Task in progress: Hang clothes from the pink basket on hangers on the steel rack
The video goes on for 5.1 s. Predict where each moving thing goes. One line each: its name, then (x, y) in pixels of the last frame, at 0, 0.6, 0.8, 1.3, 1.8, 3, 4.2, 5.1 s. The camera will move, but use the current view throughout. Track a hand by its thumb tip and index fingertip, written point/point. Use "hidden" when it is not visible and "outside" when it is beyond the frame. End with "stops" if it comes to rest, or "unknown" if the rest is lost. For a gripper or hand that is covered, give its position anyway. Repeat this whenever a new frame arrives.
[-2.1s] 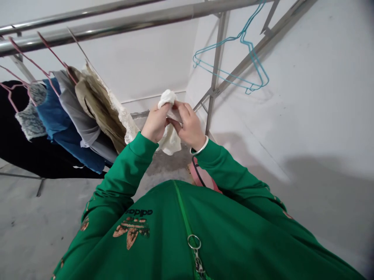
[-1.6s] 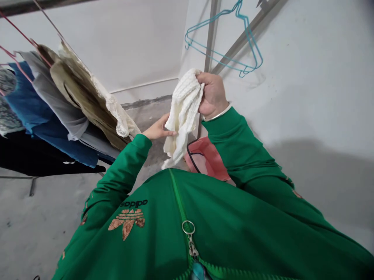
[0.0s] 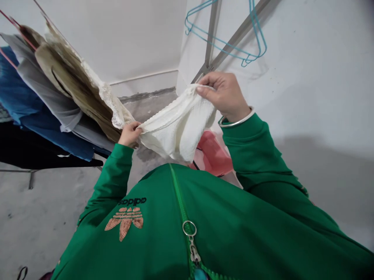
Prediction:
cream knit top: (178, 127) (168, 139) (172, 141) (160, 153) (161, 153) (151, 134) (154, 139) (162, 135)
teal wire hanger: (228, 30) (228, 30) (228, 30) (222, 14) (213, 24) (197, 128) (162, 115) (165, 114)
right hand: (192, 91)/(196, 93) (202, 124)/(201, 125) (197, 137)/(198, 138) (239, 41)/(246, 33) (240, 40)/(241, 35) (206, 126)/(199, 128) (182, 137)/(179, 134) (191, 115)/(188, 115)

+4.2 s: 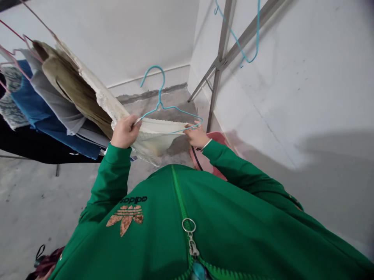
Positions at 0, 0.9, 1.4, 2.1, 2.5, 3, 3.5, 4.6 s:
cream knit top: (157, 140) (163, 137) (184, 127) (177, 126) (192, 129) (183, 113) (135, 90) (127, 92)
teal wire hanger: (164, 117) (165, 116) (186, 101) (178, 94) (195, 106) (168, 60) (102, 46) (103, 54)
left hand: (141, 122)/(141, 123) (142, 116)/(141, 117) (142, 120)/(143, 121) (142, 96)/(142, 103) (155, 103)/(155, 107) (158, 144)/(163, 140) (149, 151)/(154, 148) (178, 162)/(180, 163)
right hand: (185, 139)/(182, 135) (192, 118)/(190, 118) (219, 98)/(217, 100) (233, 107)/(227, 100) (226, 122)/(222, 127) (186, 81)/(186, 87) (116, 62)/(128, 73) unknown

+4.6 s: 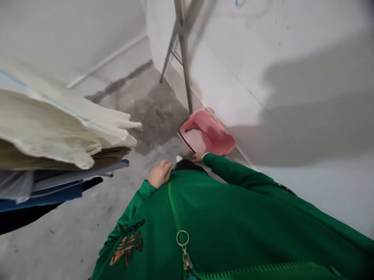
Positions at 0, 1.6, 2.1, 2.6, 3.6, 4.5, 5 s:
white top with blue trim: (195, 141) hidden (163, 163) (141, 175) (144, 232) (178, 183) (177, 172)
teal wire hanger: outside outside outside outside hidden (170, 139) (170, 131)
left hand: (171, 169)/(173, 167) (178, 132)/(174, 112) (143, 134)/(145, 136) (128, 142)/(135, 134) (163, 165)/(159, 169) (166, 143)/(169, 141) (158, 147)/(156, 148)

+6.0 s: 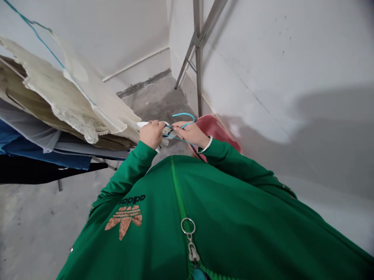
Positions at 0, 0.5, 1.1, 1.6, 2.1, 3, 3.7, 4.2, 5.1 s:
white top with blue trim: (164, 134) (163, 137) (155, 142) (151, 144) (162, 141) (156, 128) (166, 120) (167, 122) (174, 124)
teal wire hanger: (175, 128) (183, 110) (169, 110) (170, 120) (160, 125) (152, 115) (158, 91) (157, 95) (161, 96)
left hand: (160, 126)/(162, 127) (159, 117)/(158, 118) (140, 122)/(141, 126) (141, 129)/(142, 131) (133, 134)/(135, 135) (130, 124)/(128, 123) (115, 124)/(116, 119) (122, 120)/(118, 112) (123, 116)/(118, 102)
right hand: (174, 127)/(172, 131) (183, 119)/(181, 116) (178, 139)/(170, 137) (171, 140)/(168, 137) (191, 131)/(190, 131) (181, 108)/(179, 111) (204, 82)/(201, 86) (214, 83)/(211, 87) (219, 86)/(214, 90)

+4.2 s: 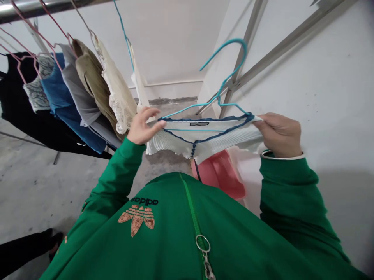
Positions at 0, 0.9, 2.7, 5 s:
white top with blue trim: (199, 138) (202, 140) (175, 95) (175, 99)
teal wire hanger: (210, 115) (210, 115) (164, 46) (163, 52)
bunch of assorted tops on hangers: (70, 101) (70, 101) (70, 101) (106, 113)
left hand: (162, 123)/(160, 115) (164, 119)/(164, 108) (158, 164)/(161, 162) (68, 41)/(76, 40)
right hand: (254, 122)/(248, 125) (258, 127)/(251, 128) (170, 45)/(177, 59) (194, 151)/(196, 151)

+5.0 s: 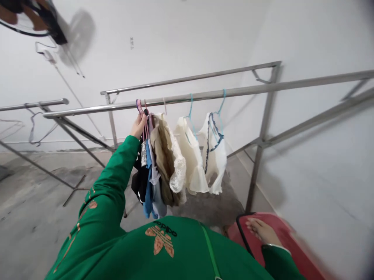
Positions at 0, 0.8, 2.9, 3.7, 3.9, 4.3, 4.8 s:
cream knit top: (192, 158) hidden (312, 149) stops
teal wire hanger: (189, 123) hidden (259, 109) stops
white top with blue trim: (214, 154) hidden (279, 165) (286, 175) (304, 173) (289, 186) (288, 194)
teal wire hanger: (215, 123) hidden (270, 119) (282, 120) (293, 121) (309, 126) (307, 123)
bunch of assorted tops on hangers: (157, 165) hidden (310, 154) stops
right hand: (250, 220)/(251, 221) (290, 164)/(285, 167) (357, 162)/(328, 153) outside/(343, 178) outside outside/(351, 184) outside/(361, 192)

